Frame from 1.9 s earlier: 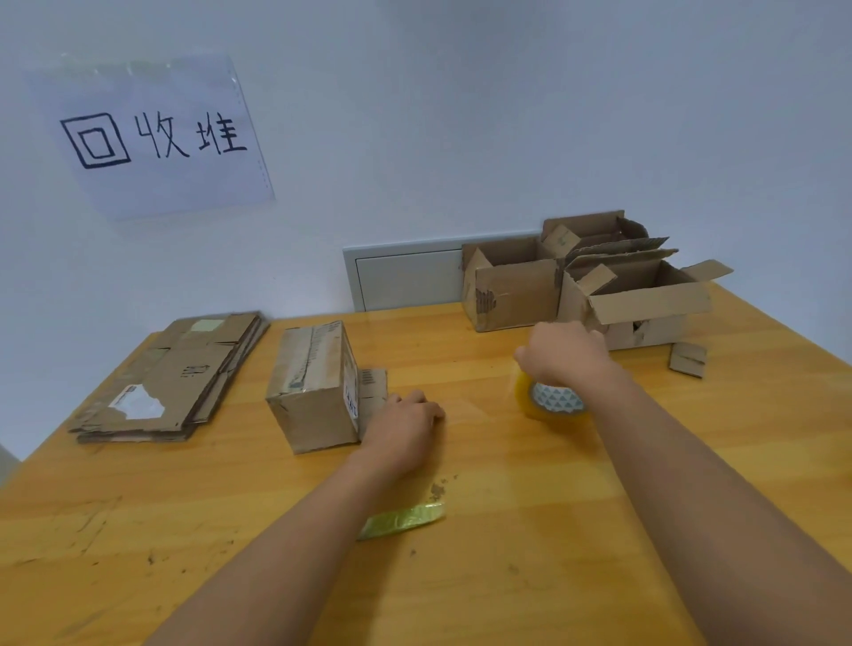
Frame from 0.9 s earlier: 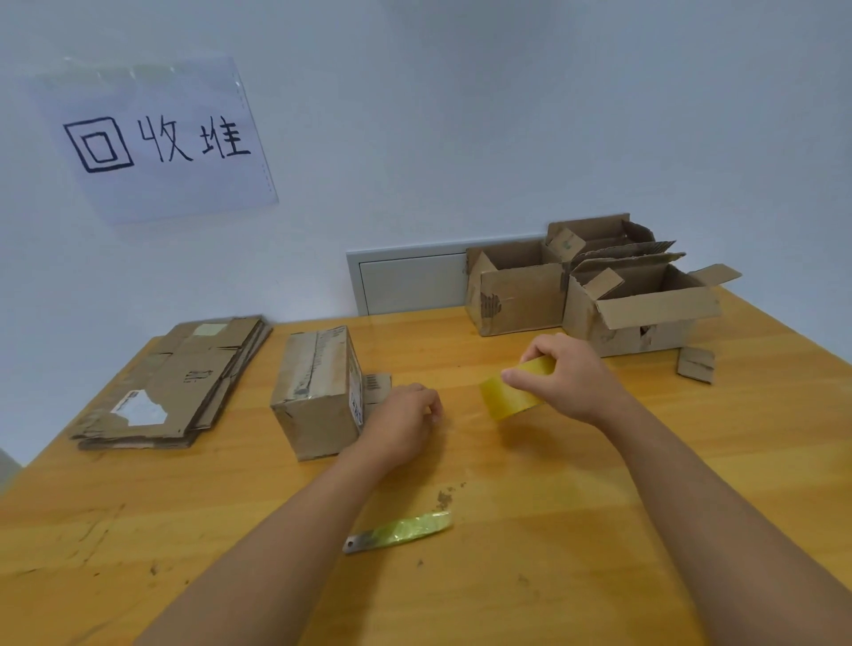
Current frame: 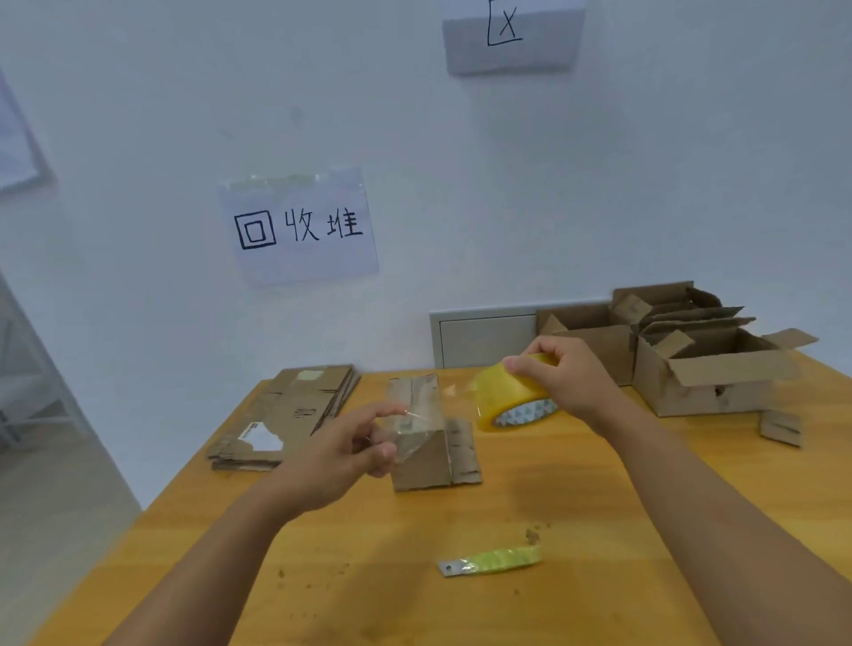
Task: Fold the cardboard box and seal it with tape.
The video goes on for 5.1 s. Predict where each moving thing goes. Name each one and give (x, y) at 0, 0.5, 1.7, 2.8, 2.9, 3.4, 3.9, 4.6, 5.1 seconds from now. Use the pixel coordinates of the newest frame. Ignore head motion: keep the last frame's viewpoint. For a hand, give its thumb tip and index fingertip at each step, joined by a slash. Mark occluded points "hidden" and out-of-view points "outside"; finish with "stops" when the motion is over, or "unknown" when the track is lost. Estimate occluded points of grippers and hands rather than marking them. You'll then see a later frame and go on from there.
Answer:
yellowish packing tape roll: (514, 394) (500, 406) (501, 425) (509, 430) (508, 429) (506, 426) (510, 439) (518, 448) (517, 449)
left hand: (394, 444)/(412, 409) (371, 450)/(378, 440) (366, 432)/(373, 443) (371, 417)/(374, 424) (373, 417)/(373, 428) (411, 428)/(407, 431) (391, 430)/(396, 431) (387, 428)/(396, 424) (404, 459)/(402, 431)
right hand: (502, 360)/(521, 374) (491, 367)/(506, 384) (484, 380)/(505, 401) (494, 385)/(507, 408) (492, 383)/(506, 406) (489, 380)/(504, 401) (493, 394)/(512, 416) (500, 402)/(521, 424) (502, 405)/(522, 428)

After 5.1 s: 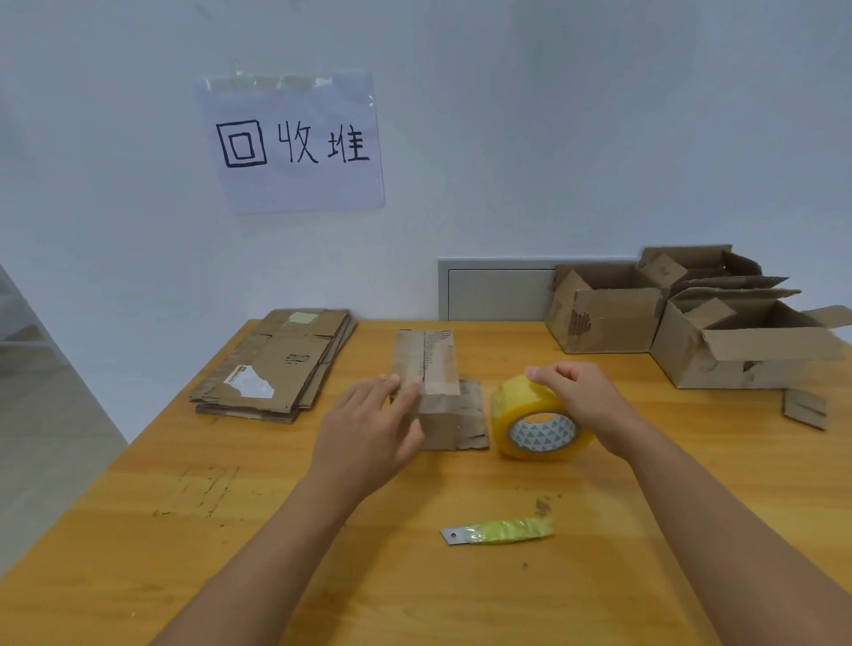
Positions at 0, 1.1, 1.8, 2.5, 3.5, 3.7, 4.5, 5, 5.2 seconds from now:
small taped cardboard box: (430, 389) (426, 374) (421, 373) (415, 369) (426, 353) stops
yellowish packing tape roll: (539, 418) (580, 414) (613, 411) stops
yellow-green utility knife: (498, 531) (498, 531) (498, 531) (513, 370) (515, 371) (510, 379) (497, 400) stops
left hand: (411, 420)/(409, 389) (443, 400)/(438, 384) (429, 398)/(438, 359) (435, 403)/(430, 382) (434, 392)/(441, 366) (437, 391)/(439, 373) (435, 401)/(440, 376) (438, 407)/(440, 377) (437, 408)/(438, 377)
right hand: (524, 367)/(543, 394) (598, 420)/(609, 387) (526, 471)/(516, 444) (521, 360)/(501, 355) (502, 373)/(506, 373) (508, 380)/(494, 379) (507, 401)/(481, 385) stops

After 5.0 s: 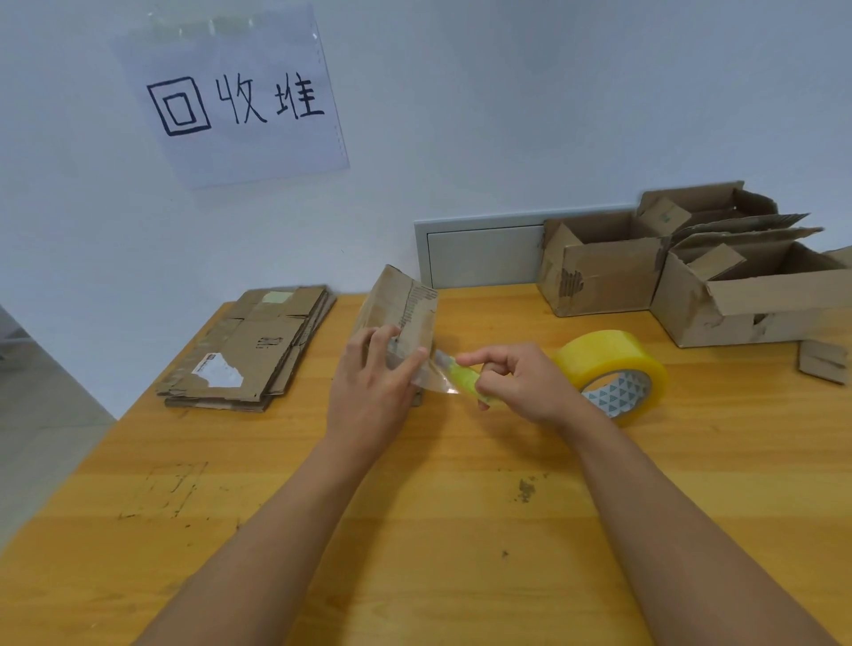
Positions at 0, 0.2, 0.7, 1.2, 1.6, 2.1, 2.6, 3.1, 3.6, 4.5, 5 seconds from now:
small taped cardboard box: (397, 330) (396, 331) (397, 330) (379, 334) (357, 346) (354, 355) (365, 364) (351, 372) stops
yellow-green utility knife: (469, 380) (468, 380) (464, 386) (462, 407) (425, 452) (425, 536) (434, 537) stops
left hand: (413, 386)/(412, 354) (412, 387)/(410, 354) (414, 378)/(414, 353) (397, 374)/(395, 346) (379, 375)/(374, 341) (355, 377)/(363, 348) (345, 388)/(347, 357) (321, 394)/(321, 374) (307, 366)/(324, 390) (334, 388)/(332, 370) (332, 399)/(334, 369)
right hand: (480, 381)/(454, 361) (482, 382)/(455, 364) (469, 392)/(450, 375) (469, 403)/(440, 393) (430, 451)/(403, 439) (441, 534)/(426, 523) (410, 399)/(398, 355) (398, 394)/(381, 359) (380, 364)/(370, 371) (362, 385)/(373, 377) (376, 392)/(373, 371)

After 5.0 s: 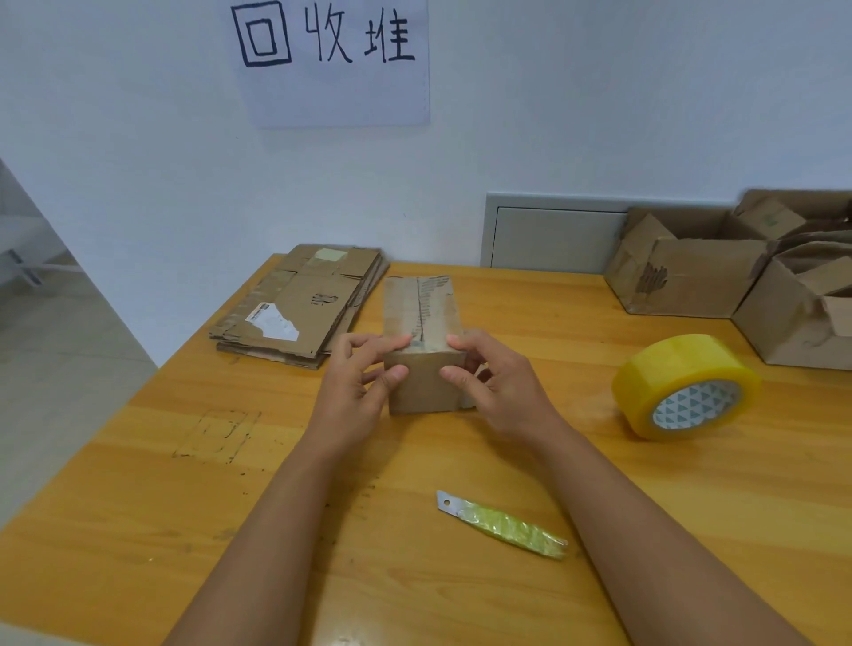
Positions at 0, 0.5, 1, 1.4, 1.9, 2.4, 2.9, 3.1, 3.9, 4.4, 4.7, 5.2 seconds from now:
small taped cardboard box: (423, 345) (424, 344) (422, 344) (424, 344) (424, 343) (424, 344) (427, 342) (423, 344) (410, 352) (441, 332) (455, 337) (463, 336)
left hand: (402, 366)/(411, 335) (418, 362)/(409, 338) (405, 358)/(408, 333) (388, 358)/(396, 330) (402, 356)/(409, 339) (419, 359)/(420, 347) (420, 355)/(419, 340) (403, 351)/(404, 344) (339, 308)/(346, 297) (457, 335)/(439, 319) (438, 335)/(443, 312) (432, 325)/(433, 298)
right hand: (449, 366)/(445, 344) (436, 360)/(446, 346) (440, 364)/(446, 344) (466, 358)/(447, 339) (457, 354)/(442, 343) (440, 359)/(432, 343) (456, 361)/(443, 346) (454, 360)/(441, 344) (444, 325)/(440, 292) (484, 342)/(471, 311) (489, 337)/(480, 333) (548, 327)/(536, 296)

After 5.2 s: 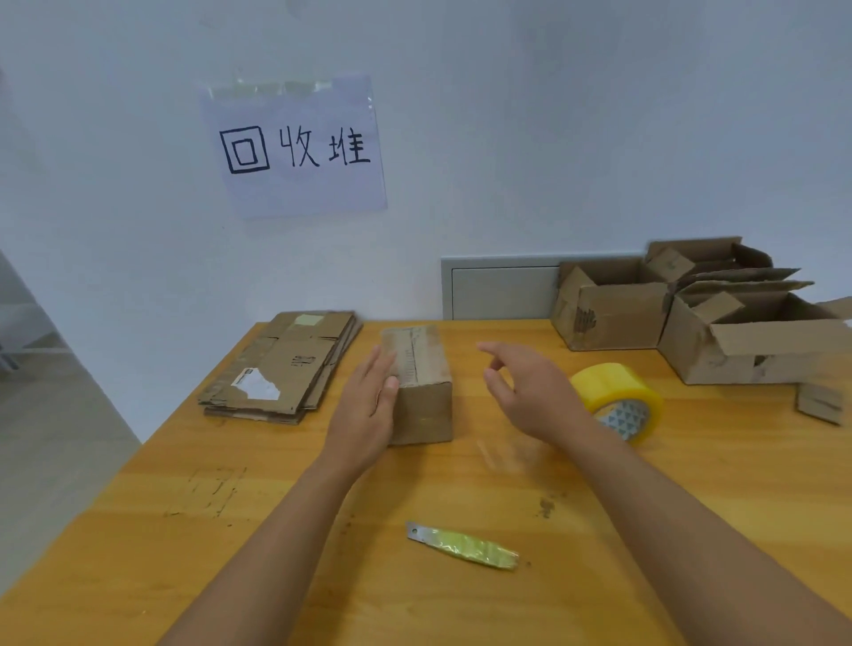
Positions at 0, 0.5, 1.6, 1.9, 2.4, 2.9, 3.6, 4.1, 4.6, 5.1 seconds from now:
yellowish packing tape roll: (616, 405) (618, 410) (600, 374) (580, 382) (539, 385) (522, 391) (531, 390) (525, 392) (520, 393) (514, 392)
left hand: (391, 375)/(392, 352) (493, 448)/(487, 443) (484, 415)/(506, 420) (479, 393)/(511, 411) (446, 394)/(455, 394) (443, 392)/(445, 388) (439, 397)/(443, 396) (449, 400)/(468, 393) (444, 400)/(459, 394) (433, 399)/(444, 397)
right hand: (486, 368)/(476, 344) (539, 401)/(549, 378) (572, 348)/(607, 347) (576, 345)/(590, 358) (545, 344)/(549, 357) (527, 351)/(530, 361) (534, 356)/(539, 364) (527, 358)/(536, 366) (520, 358)/(528, 367) (506, 355)/(520, 365)

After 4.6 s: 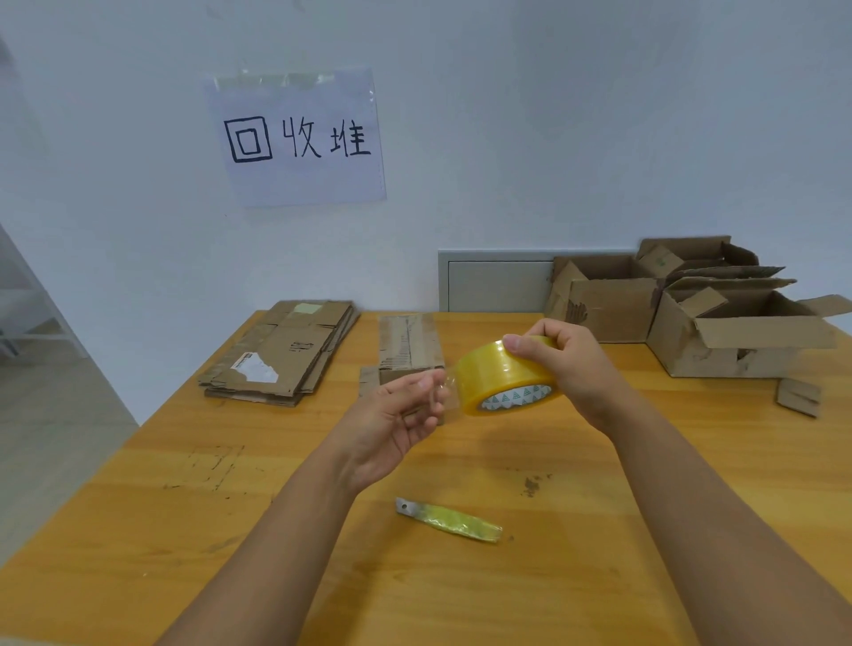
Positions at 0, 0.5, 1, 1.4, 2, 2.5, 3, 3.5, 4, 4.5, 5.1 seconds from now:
yellowish packing tape roll: (507, 376) (502, 374) (508, 375) (505, 382) (515, 397) (508, 370) (511, 375) (502, 387) (501, 390) (531, 387) (568, 386)
left hand: (434, 380)/(449, 375) (425, 380)/(435, 379) (373, 365)/(379, 357) (368, 358)/(374, 357) (377, 357)/(380, 355) (366, 358)/(355, 352) (373, 367)/(364, 357) (388, 389)/(402, 371) (432, 395)/(421, 375) (432, 385)/(422, 365) (414, 390)/(415, 356)
right hand: (507, 341)/(516, 351) (494, 337)/(508, 349) (478, 380)/(495, 328) (483, 392)/(491, 350) (525, 391)/(513, 354) (512, 364)/(489, 327) (514, 369)/(493, 332) (509, 380)/(488, 345) (517, 392)/(516, 347) (546, 395)/(563, 363) (564, 392)/(593, 351)

